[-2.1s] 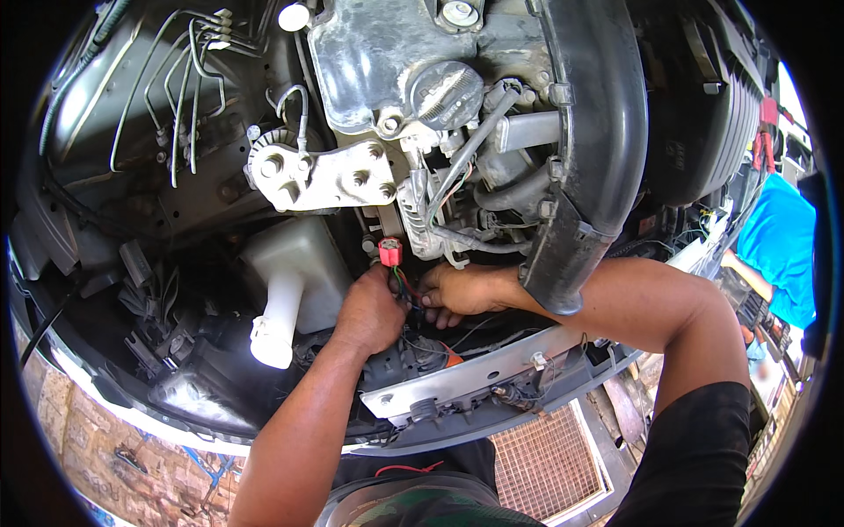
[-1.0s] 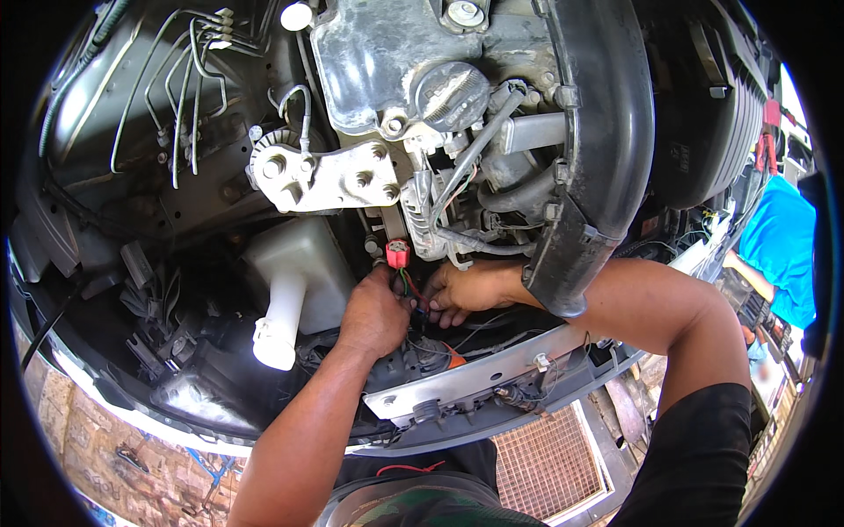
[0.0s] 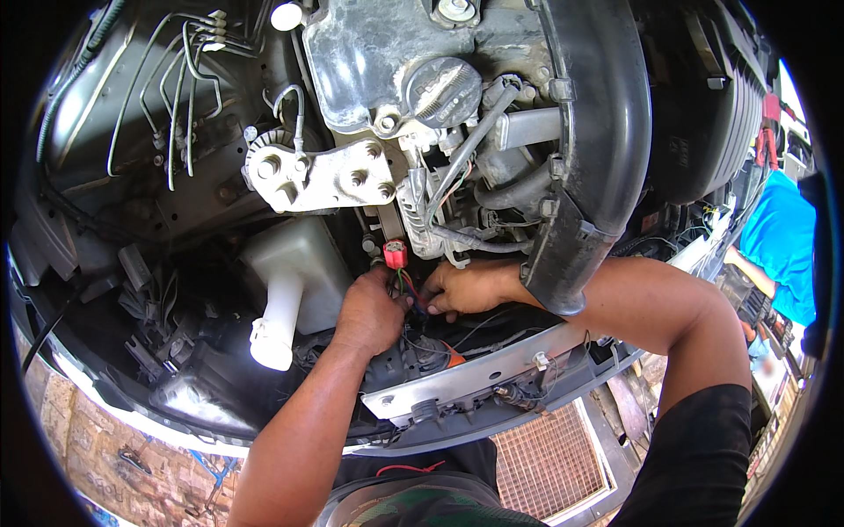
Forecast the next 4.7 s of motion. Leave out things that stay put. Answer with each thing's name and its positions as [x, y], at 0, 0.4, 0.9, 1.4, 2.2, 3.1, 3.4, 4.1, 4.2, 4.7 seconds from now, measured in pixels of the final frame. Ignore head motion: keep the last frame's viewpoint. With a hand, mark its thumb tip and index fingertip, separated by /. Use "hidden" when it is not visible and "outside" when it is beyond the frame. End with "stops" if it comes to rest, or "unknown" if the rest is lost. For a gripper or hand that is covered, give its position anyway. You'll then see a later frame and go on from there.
red wiring connector: [394, 254] [397, 258] [392, 254] [386, 258] [384, 258] [386, 260] [394, 260] [403, 268] [404, 270] [399, 258]
right hand: [431, 313]/[423, 304] [432, 314]/[420, 306] [432, 315]/[429, 302] [431, 293]/[434, 281] [427, 290]/[431, 283] [439, 309]/[440, 295] [427, 317]/[422, 307] [435, 314]/[437, 299] [436, 315]/[437, 301] [439, 318]/[428, 302]

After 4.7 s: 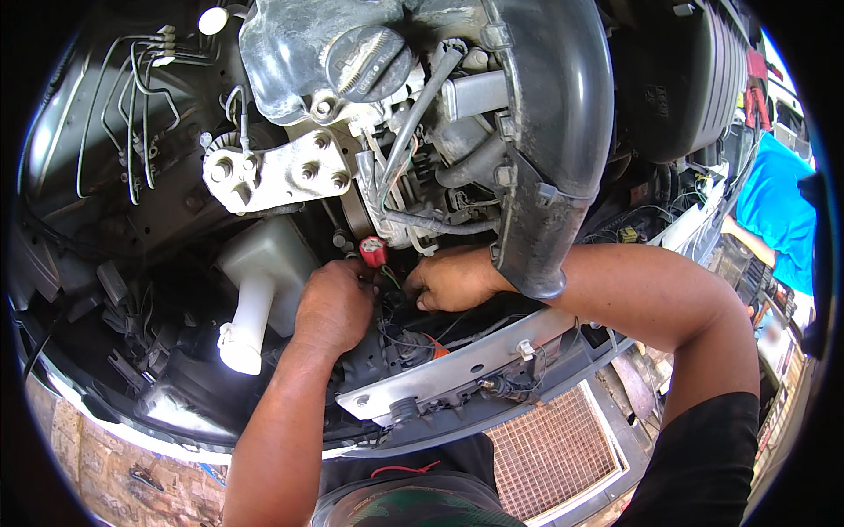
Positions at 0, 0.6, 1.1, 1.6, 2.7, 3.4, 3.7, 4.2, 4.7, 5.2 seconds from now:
red wiring connector: [373, 252] [368, 245] [365, 245] [365, 244] [373, 245] [369, 243] [368, 243] [365, 244] [360, 257] [359, 263]
right hand: [421, 311]/[410, 295] [406, 304]/[450, 299] [434, 330]/[490, 311] [474, 304]/[508, 271] [479, 298]/[512, 277] [481, 297]/[506, 271] [481, 296]/[504, 269] [483, 296]/[506, 270] [480, 295]/[506, 272] [479, 290]/[506, 266]

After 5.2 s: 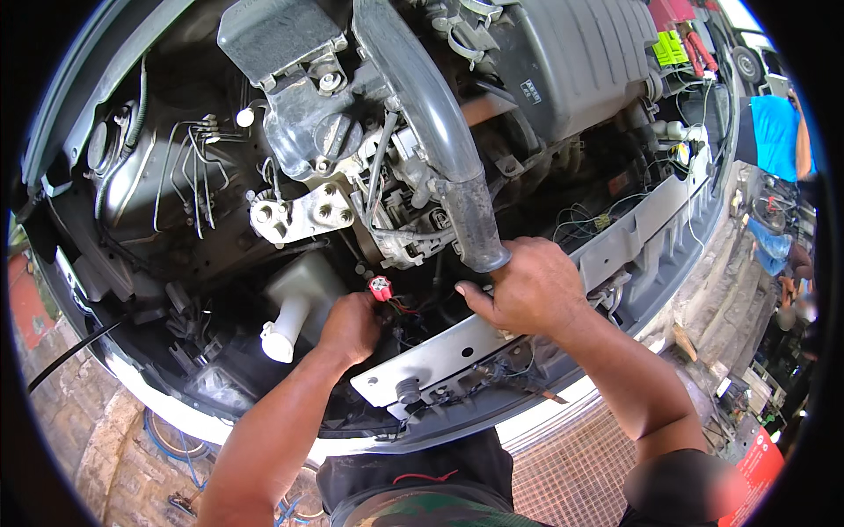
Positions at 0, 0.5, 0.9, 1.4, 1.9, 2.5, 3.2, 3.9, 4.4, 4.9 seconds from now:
red wiring connector: [381, 289] [395, 279] [412, 284] [412, 289] stops
black test light with orange probe: [513, 382] [513, 382] [524, 373] [550, 347] [489, 295] [493, 299] [472, 296] [468, 298] stops
left hand: [382, 318]/[389, 306] [426, 298]/[387, 311] [411, 305]/[394, 303] [413, 304]/[400, 298] [406, 302]/[402, 298] stops
right hand: [464, 288]/[490, 268] [488, 314]/[500, 294] [519, 390]/[533, 357] [506, 353]/[546, 324] [452, 305]/[472, 279] [447, 308]/[474, 284] [438, 308]/[464, 279] [432, 310]/[461, 280] [433, 312]/[461, 283] [432, 317]/[457, 286]

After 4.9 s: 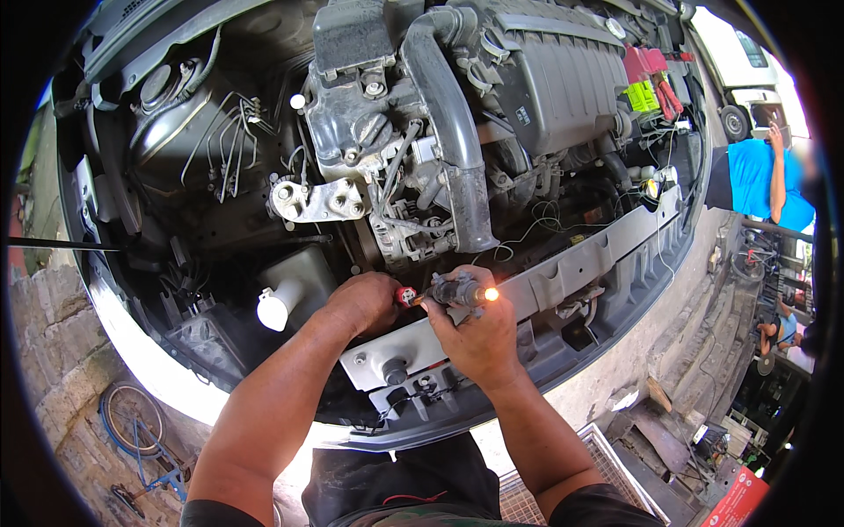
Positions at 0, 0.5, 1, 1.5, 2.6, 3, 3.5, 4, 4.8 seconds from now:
red wiring connector: [406, 296] [407, 294] [407, 295] [408, 297] [404, 289] [398, 274] [375, 269] [375, 285] [378, 283]
black test light with orange probe: [458, 292] [473, 288] [472, 285] [470, 284] [488, 285] [491, 300] [518, 323] [518, 330] [516, 332]
left hand: [398, 306]/[395, 304] [397, 305]/[396, 304] [394, 306]/[397, 302] [391, 307]/[397, 303] [404, 305]/[396, 300] [387, 310]/[397, 290] [373, 292]/[372, 282] [373, 300]/[375, 292] [373, 297]/[378, 292]
right hand: [424, 304]/[450, 275] [437, 297]/[461, 274] [440, 293]/[467, 270] [442, 293]/[463, 269] [449, 291]/[473, 272] [450, 306]/[480, 281] [489, 329]/[525, 304] [487, 339]/[523, 314] [481, 338]/[520, 315]

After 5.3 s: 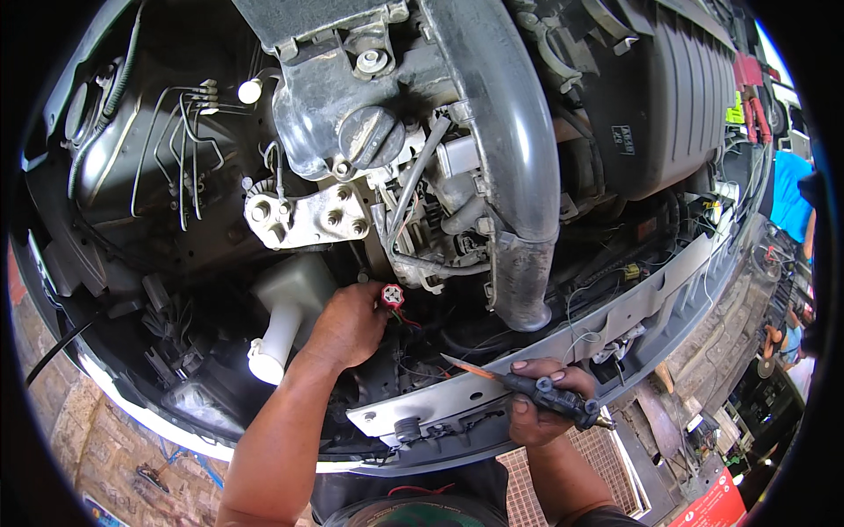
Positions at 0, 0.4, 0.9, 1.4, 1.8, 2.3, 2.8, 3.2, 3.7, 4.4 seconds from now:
black test light with orange probe: [542, 394] [544, 399] [544, 406] [545, 408] [546, 412] [547, 411] [563, 392] [572, 384] [565, 391] [559, 404]
left hand: [386, 311]/[388, 298] [387, 317]/[391, 306] [382, 317]/[379, 307] [378, 313]/[383, 301] [389, 375]/[398, 356] [370, 390]/[368, 386] [207, 452]/[197, 440] [208, 460]/[193, 440] [201, 453]/[182, 443] [193, 445]/[175, 438]
right hand: [507, 395]/[557, 378] [511, 402]/[560, 380] [507, 410]/[556, 388] [507, 413]/[559, 392] [504, 415]/[557, 394] [508, 415]/[561, 395] [538, 403]/[582, 381] [554, 395]/[601, 369] [543, 400]/[596, 379] [531, 421]/[589, 385]

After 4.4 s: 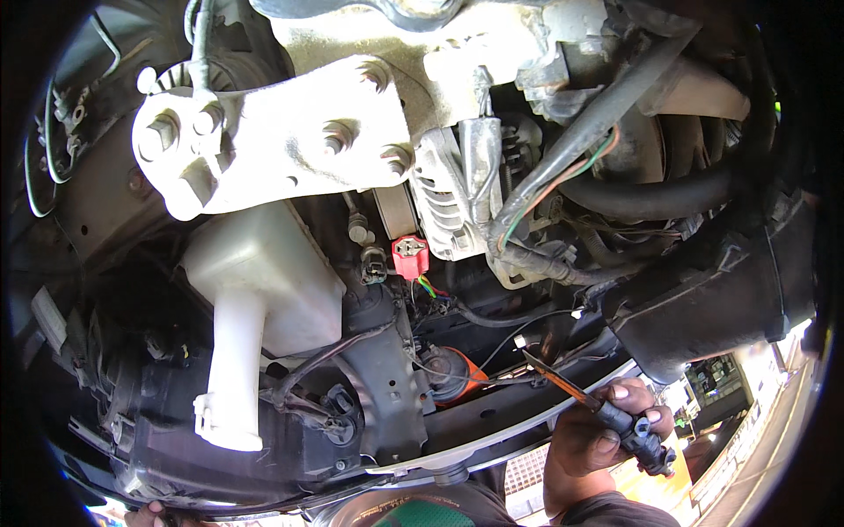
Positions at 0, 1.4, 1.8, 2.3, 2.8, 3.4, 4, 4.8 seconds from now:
red wiring connector: [410, 257] [410, 257] [410, 257] [403, 263] [397, 269] [386, 231] [427, 256] [386, 216]
black test light with orange probe: [622, 424] [618, 402] [615, 376] [600, 364] [600, 364] [603, 369] stops
left hand: [171, 513]/[150, 513] [173, 491]/[140, 476] [350, 471]/[304, 431] [417, 214]/[357, 207] [407, 286]/[399, 235] [414, 235]/[398, 210] [444, 274]/[432, 225] [414, 232]/[395, 195]
right hand: [594, 446]/[651, 402] [592, 407]/[643, 386] [579, 366]/[633, 360] [564, 358]/[613, 350] [564, 357]/[612, 350] [569, 361]/[618, 355] stops

